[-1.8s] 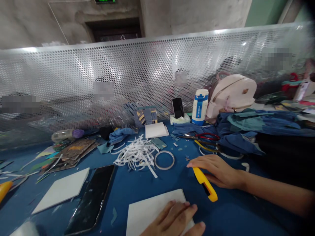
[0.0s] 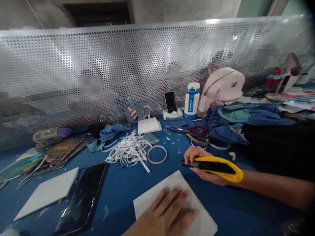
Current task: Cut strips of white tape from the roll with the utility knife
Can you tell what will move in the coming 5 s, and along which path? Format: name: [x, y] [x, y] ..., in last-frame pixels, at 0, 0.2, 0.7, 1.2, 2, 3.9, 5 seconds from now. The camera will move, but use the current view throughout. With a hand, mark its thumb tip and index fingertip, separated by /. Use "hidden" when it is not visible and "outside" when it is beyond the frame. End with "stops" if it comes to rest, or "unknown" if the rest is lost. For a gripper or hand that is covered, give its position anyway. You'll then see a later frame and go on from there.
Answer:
white rectangular paper pad: [172, 208] [171, 201] [169, 195] [168, 191] [168, 193] hidden [167, 187]
yellow utility knife: [213, 168] [214, 176] [207, 162] [205, 157] [207, 163] [202, 151] [208, 153]
left hand: [180, 225]/[194, 213] [177, 215]/[190, 202] [174, 206]/[188, 199] [174, 209]/[185, 195] [168, 202]/[178, 187] unknown
right hand: [192, 168]/[192, 163] [189, 177]/[188, 168] [190, 166]/[186, 160] [189, 162]/[186, 157] [188, 168]/[185, 160] [189, 151]/[186, 146] [194, 152]/[192, 148]

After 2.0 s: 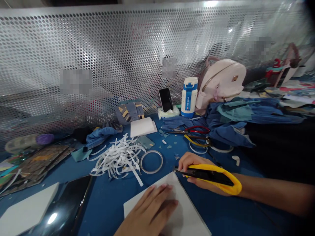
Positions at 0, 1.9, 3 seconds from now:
yellow utility knife: [211, 177] [204, 160] [213, 165]
right hand: [188, 183]/[184, 173] [189, 160]/[184, 154] [194, 163]/[192, 159]

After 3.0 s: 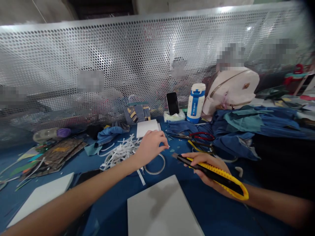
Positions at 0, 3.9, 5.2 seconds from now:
white rectangular paper pad: [161, 212] [164, 210] [167, 227]
yellow utility knife: [212, 174] [211, 207] outside
left hand: [168, 147]/[167, 148] [168, 221]/[178, 208] [158, 224]/[183, 212]
right hand: [194, 170]/[192, 166] [196, 201]/[192, 202] outside

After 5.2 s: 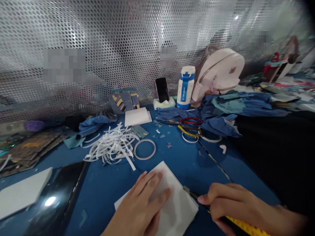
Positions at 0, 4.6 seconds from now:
white rectangular paper pad: [157, 205] [147, 202]
yellow utility knife: [230, 220] [170, 157]
left hand: [148, 204]/[173, 189] [137, 196]/[137, 186]
right hand: [218, 218]/[217, 225] [166, 158]/[167, 162]

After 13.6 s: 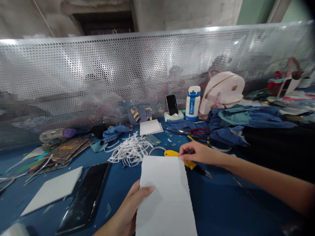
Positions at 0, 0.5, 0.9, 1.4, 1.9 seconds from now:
white rectangular paper pad: [164, 195] [165, 194] [163, 192] [158, 195] [162, 197]
right hand: [178, 159]/[182, 161] [178, 160]/[186, 161] [177, 157]/[184, 163] [177, 160]/[185, 167] [186, 163]/[188, 159]

